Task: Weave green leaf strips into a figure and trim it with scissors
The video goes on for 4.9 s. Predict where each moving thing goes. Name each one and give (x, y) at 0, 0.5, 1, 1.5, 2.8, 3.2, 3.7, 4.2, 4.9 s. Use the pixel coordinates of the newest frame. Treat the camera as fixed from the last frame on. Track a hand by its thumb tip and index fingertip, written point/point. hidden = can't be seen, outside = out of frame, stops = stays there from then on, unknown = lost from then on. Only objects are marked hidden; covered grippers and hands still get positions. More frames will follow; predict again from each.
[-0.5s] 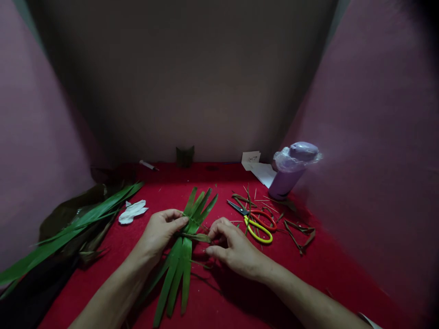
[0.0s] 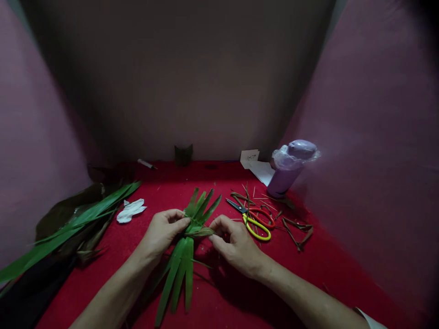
woven green leaf figure: (189, 234) (191, 234) (208, 235) (209, 224) stops
left hand: (194, 218)/(190, 222) (194, 218)/(190, 221) (200, 219)/(200, 224) (206, 234)/(199, 245) (210, 239)/(204, 246) (212, 240)/(205, 250) (211, 248)/(200, 256) (194, 258)/(191, 266) (183, 262)/(179, 271)
right hand: (212, 236)/(211, 237) (212, 226)/(217, 233) (213, 223)/(218, 232) (231, 201)/(229, 209) (210, 232)/(208, 233) (209, 234)/(210, 233) (209, 234)/(211, 232) stops

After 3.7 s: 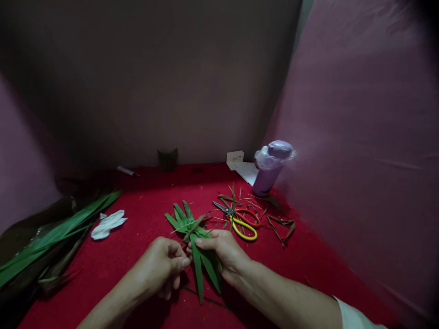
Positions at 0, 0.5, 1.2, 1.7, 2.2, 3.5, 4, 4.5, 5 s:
woven green leaf figure: (191, 231) (192, 231) (193, 231) (193, 230) (193, 230) (178, 230) (179, 231) stops
left hand: (197, 257)/(185, 267) (180, 270)/(176, 280) (168, 276)/(163, 287) (160, 278)/(157, 292) (158, 281)/(154, 293) (179, 226)/(183, 222) (181, 227)/(184, 229) (188, 240)/(187, 228) (188, 237)/(188, 230)
right hand: (194, 242)/(197, 239) (195, 242)/(195, 238) (197, 241)/(198, 237) (198, 241)/(198, 237) (198, 241)/(198, 237) (198, 231)/(197, 240) (195, 235)/(199, 244) (193, 240)/(200, 246) (193, 239)/(197, 247)

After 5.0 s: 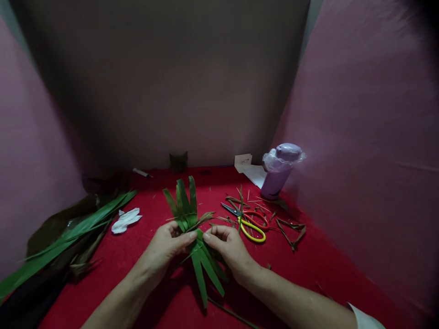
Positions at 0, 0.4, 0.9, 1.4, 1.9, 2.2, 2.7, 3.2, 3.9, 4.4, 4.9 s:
woven green leaf figure: (193, 228) (198, 223) (203, 226) (203, 229) (203, 229) (204, 229) (204, 229) (201, 223) (195, 223) (195, 223) (194, 226)
left hand: (198, 233)/(198, 227) (199, 238)/(197, 239) (200, 231)/(198, 241) (204, 242)/(197, 254) (206, 243)/(197, 254) (205, 245)/(195, 255) (203, 247)/(193, 256) (190, 223)/(186, 230) (192, 226)/(196, 233) (192, 225)/(196, 234) (194, 227)/(200, 228)
right hand: (203, 235)/(207, 243) (208, 227)/(212, 237) (205, 240)/(205, 237) (205, 239)/(203, 240) (206, 241)/(206, 241) (207, 241)/(206, 241) (207, 241)/(206, 241) (205, 235)/(205, 232) (209, 226)/(211, 240) (211, 223)/(208, 235) (215, 217)/(204, 233)

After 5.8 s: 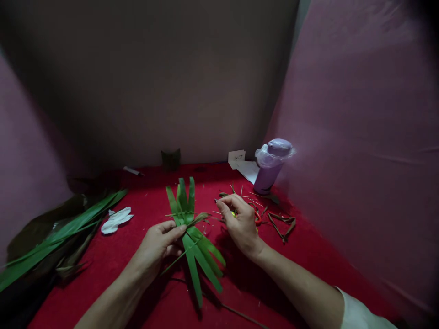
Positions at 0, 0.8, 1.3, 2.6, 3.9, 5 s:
woven green leaf figure: (189, 227) (182, 222) (190, 237) (196, 240) (197, 230) (189, 233)
left hand: (189, 227)/(190, 230) (187, 228)/(179, 232) (185, 225)/(183, 229) (197, 221)/(202, 211) (207, 234)/(208, 233) (201, 256)/(199, 244)
right hand: (218, 204)/(216, 209) (188, 242)/(188, 252) (210, 237)/(211, 247) (211, 234)/(213, 243) (213, 231)/(214, 240) (205, 237)/(206, 256)

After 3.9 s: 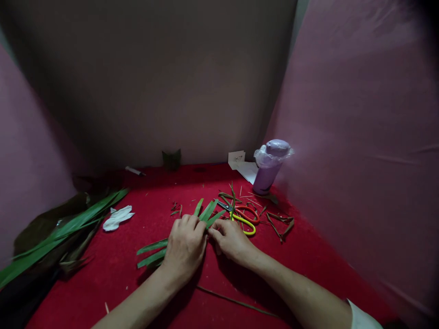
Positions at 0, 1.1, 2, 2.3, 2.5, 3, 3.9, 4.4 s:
woven green leaf figure: (195, 228) (187, 230) (168, 246) (167, 248) (166, 249) (166, 249) (163, 250) (168, 250)
left hand: (205, 231)/(207, 231) (199, 253)/(197, 241) (185, 247)/(189, 245) (189, 248)/(192, 247) (188, 248)/(192, 250) (188, 247)/(194, 249) (185, 249)/(187, 248) (190, 255)/(191, 255)
right hand: (211, 229)/(212, 239) (203, 234)/(204, 252) (191, 268)/(193, 283) (187, 271)/(191, 289) (189, 270)/(191, 291) (191, 278)/(187, 291) (191, 279)/(189, 291) (227, 216)/(223, 214)

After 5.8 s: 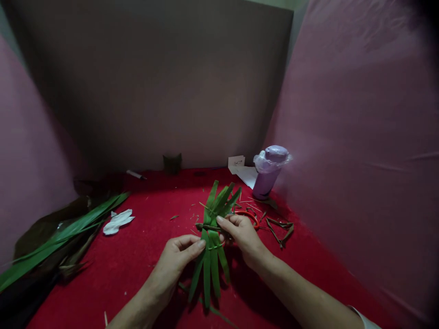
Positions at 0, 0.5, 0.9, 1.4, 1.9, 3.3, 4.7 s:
woven green leaf figure: (211, 228) (210, 230) (210, 231) (209, 231) (214, 237) (207, 233) (201, 234)
left hand: (209, 240)/(212, 246) (199, 234)/(202, 232) (201, 236)/(201, 233) (201, 237)/(201, 231) (198, 243)/(198, 232) (198, 244)/(200, 244) (183, 235)/(184, 220)

